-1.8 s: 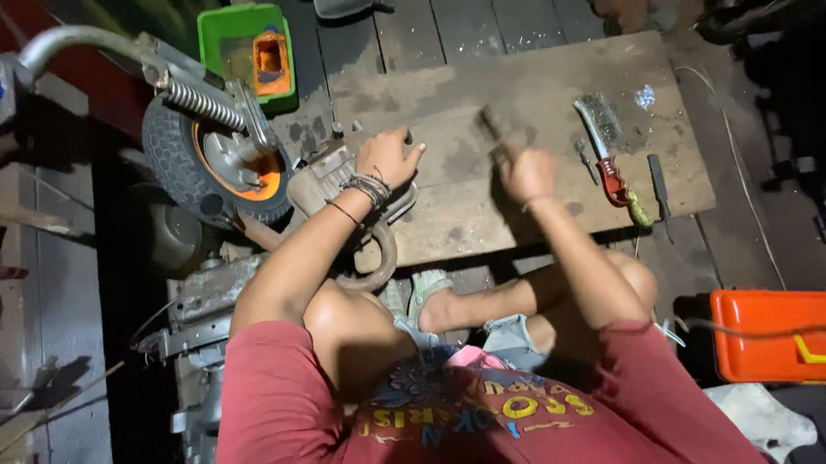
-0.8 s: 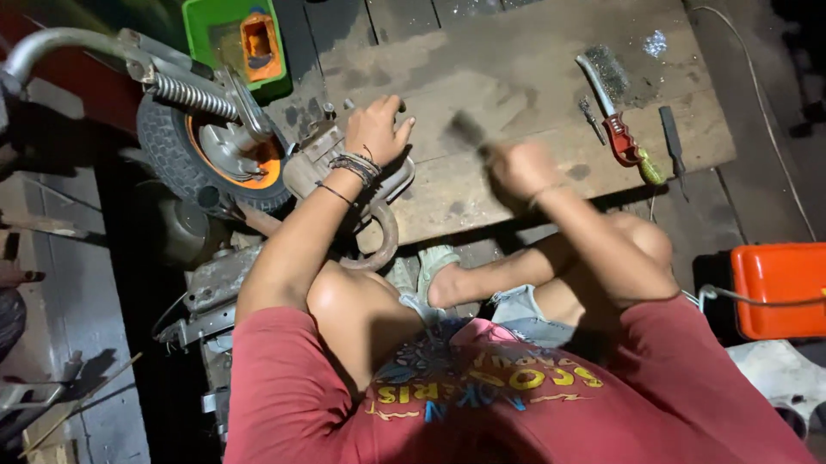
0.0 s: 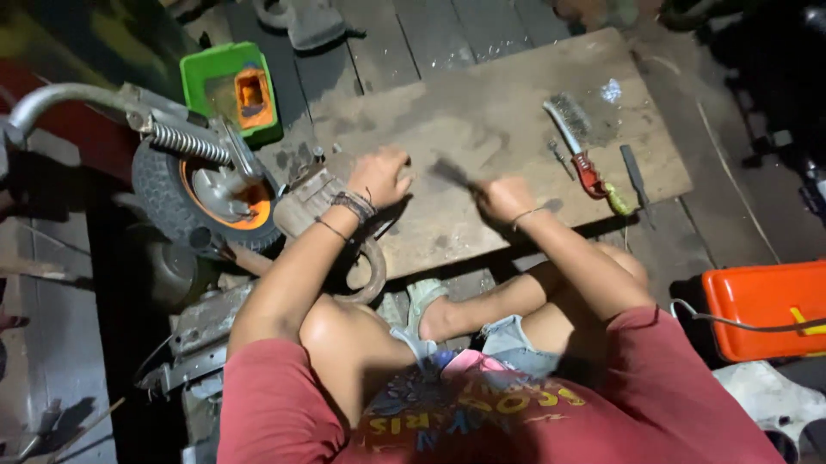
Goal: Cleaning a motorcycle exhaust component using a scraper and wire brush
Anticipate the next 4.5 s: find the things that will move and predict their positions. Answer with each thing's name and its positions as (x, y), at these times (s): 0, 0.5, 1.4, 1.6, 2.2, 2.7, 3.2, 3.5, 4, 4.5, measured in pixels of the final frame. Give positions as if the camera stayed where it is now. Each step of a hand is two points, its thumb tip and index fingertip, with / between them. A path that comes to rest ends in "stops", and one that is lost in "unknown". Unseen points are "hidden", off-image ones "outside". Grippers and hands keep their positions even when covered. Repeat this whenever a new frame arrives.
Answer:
small dark flat brush: (456, 175) (462, 179) (467, 224) (517, 155) (549, 129) (542, 139) (529, 147) (444, 235) (426, 233) (439, 204)
left hand: (410, 178)/(403, 165) (421, 190)/(413, 180) (420, 191)/(413, 183) (421, 191)/(414, 182) (422, 189)/(411, 180) (419, 188)/(411, 178) (415, 185)/(407, 176) (403, 176)/(397, 169) (403, 172)/(398, 165) (409, 176)/(404, 171)
right hand: (476, 200)/(477, 196) (482, 203)/(487, 201) (498, 231)/(491, 223) (534, 184)/(536, 179) (573, 149)/(569, 137) (563, 157)/(563, 148) (553, 170)/(548, 163) (473, 232)/(470, 230) (456, 234)/(450, 228) (469, 213)/(465, 205)

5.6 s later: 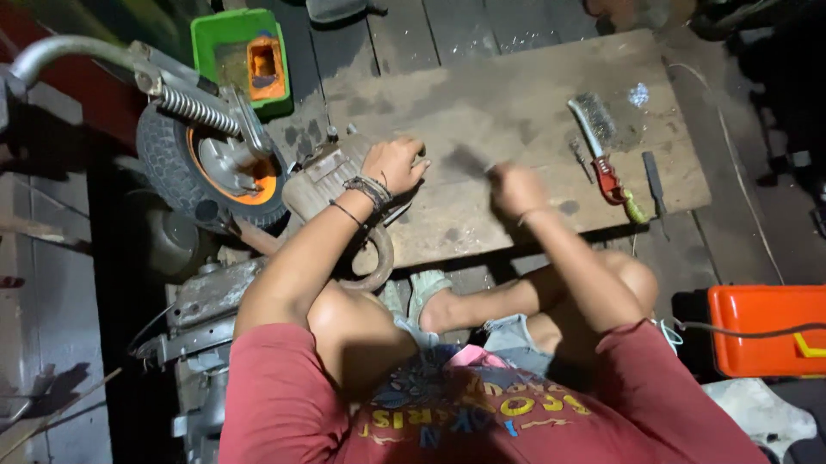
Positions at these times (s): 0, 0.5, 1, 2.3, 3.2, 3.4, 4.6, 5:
small dark flat brush: (472, 164) (455, 163) (446, 170) (513, 109) (422, 161) (490, 113) (503, 86) (416, 93)
rusty exhaust muffler with curved pipe: (341, 186) (340, 182) (339, 183) (343, 193) (345, 197) (345, 203) stops
left hand: (425, 163)/(419, 155) (424, 160)/(418, 153) (425, 155)/(417, 147) (410, 150)/(402, 141) (410, 144)/(399, 133) (401, 147)/(391, 135) (393, 134)/(380, 125) (395, 136)/(381, 126)
right hand: (497, 184)/(497, 178) (475, 184)/(478, 181) (466, 193)/(466, 187) (510, 138)/(517, 147) (435, 177)/(435, 164) (491, 146)/(499, 142) (502, 117)/(505, 114) (429, 114)/(434, 115)

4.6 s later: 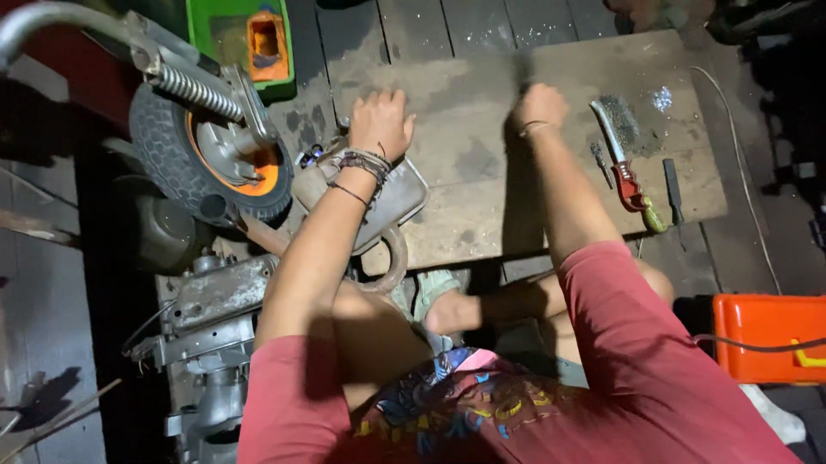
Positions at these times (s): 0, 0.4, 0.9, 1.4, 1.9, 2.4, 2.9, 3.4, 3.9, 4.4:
small dark flat brush: (524, 72) (433, 75) (479, 66) (538, 76) (555, 99) (548, 113) (544, 131) (535, 142) (538, 136) (544, 133)
rusty exhaust muffler with curved pipe: (357, 191) (359, 191) (357, 185) (358, 179) (344, 168) stops
left hand: (413, 117)/(400, 106) (415, 119)/(401, 108) (418, 114)/(406, 100) (434, 128)/(427, 114) (466, 128)/(459, 109) (500, 101)/(479, 96) (475, 123)/(460, 118) (469, 126)/(454, 121) (463, 128)/(448, 121) (472, 133)/(455, 120)
right hand: (521, 105)/(523, 102) (445, 98)/(450, 99) (495, 101)/(494, 107) (536, 107)/(540, 116) (552, 125)/(557, 126) (556, 146)/(564, 144) (555, 163)/(558, 156) (547, 169)/(548, 160) (554, 163)/(557, 158) (564, 160)/(558, 150)

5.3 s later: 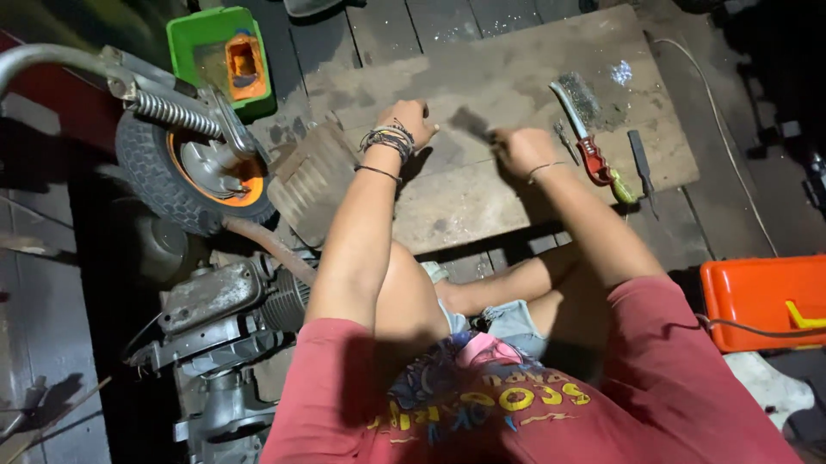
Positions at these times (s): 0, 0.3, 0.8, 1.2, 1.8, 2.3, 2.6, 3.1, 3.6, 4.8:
small dark flat brush: (472, 125) (490, 95) (496, 72) (530, 55) (505, 87) (511, 126) (552, 116) (532, 134) (510, 142) (407, 131)
left hand: (436, 124)/(425, 118) (434, 121)/(422, 114) (431, 119)/(421, 112) (433, 119)/(419, 111) (434, 123)/(417, 114) (435, 126)/(418, 117) (441, 127)/(427, 113) (436, 127)/(420, 114) (437, 157)/(424, 143) (271, 203)/(238, 195)
right hand: (497, 149)/(500, 141) (505, 125)/(505, 114) (501, 102)/(508, 101) (520, 91)/(526, 92) (517, 116)/(520, 114) (541, 152)/(527, 140) (555, 146)/(555, 141) (544, 159)/(543, 146) (521, 171)/(525, 157) (403, 154)/(409, 154)

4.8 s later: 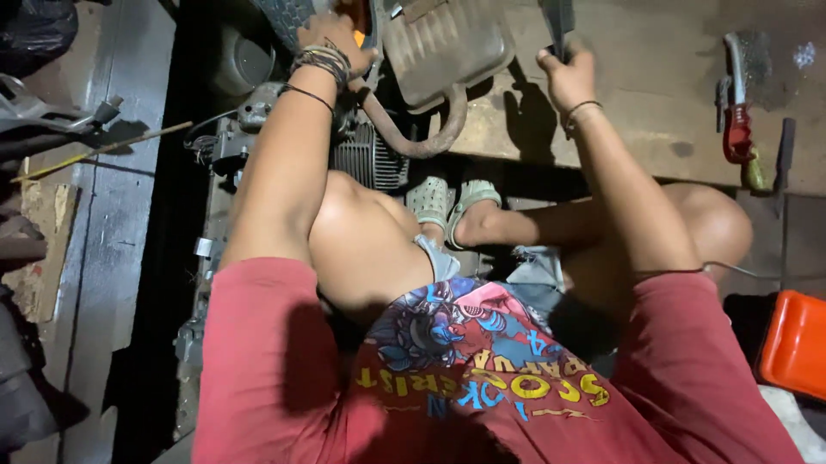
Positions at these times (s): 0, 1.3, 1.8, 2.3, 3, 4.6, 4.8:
small dark flat brush: (558, 23) (532, 21) (596, 25) (643, 37) (593, 59) (533, 101) (552, 95)
rusty exhaust muffler with curved pipe: (447, 45) (454, 49) (504, 32) (556, 22) (537, 40) (536, 73) (538, 72)
left hand: (380, 52)/(348, 31) (397, 16)/(362, 21) outside outside outside outside outside
right hand: (540, 50)/(545, 53) (515, 61)/(513, 63) (567, 53)/(571, 54) (609, 68)/(611, 71) (570, 88)/(575, 100) (535, 126)/(543, 139) (556, 121)/(556, 120)

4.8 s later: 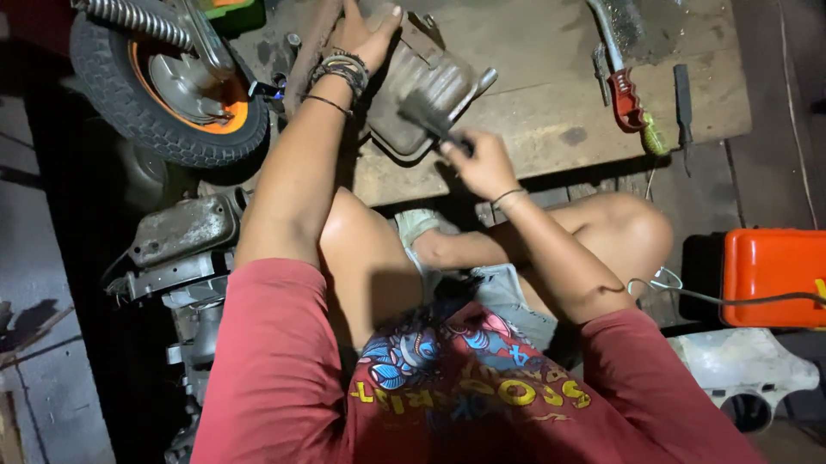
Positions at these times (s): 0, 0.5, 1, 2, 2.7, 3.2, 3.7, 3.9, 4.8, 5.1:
small dark flat brush: (431, 120) (496, 100) (524, 73) (512, 81) (515, 85) (485, 101) (515, 80) (510, 87) (493, 105) (492, 100)
rusty exhaust muffler with curved pipe: (418, 90) (396, 76) (388, 84) stops
left hand: (397, 14)/outside (447, 106)/(454, 56) (446, 103)/(447, 63) (444, 106)/(447, 59) (444, 109)/(448, 45) stops
right hand: (444, 145)/(446, 141) (511, 129)/(510, 109) (535, 104)/(540, 85) (527, 110)/(527, 88) (525, 112)/(527, 96) (490, 123)/(491, 110) (519, 111)/(524, 104) (514, 120)/(518, 111) (501, 133)/(501, 112) (499, 120)/(505, 96)

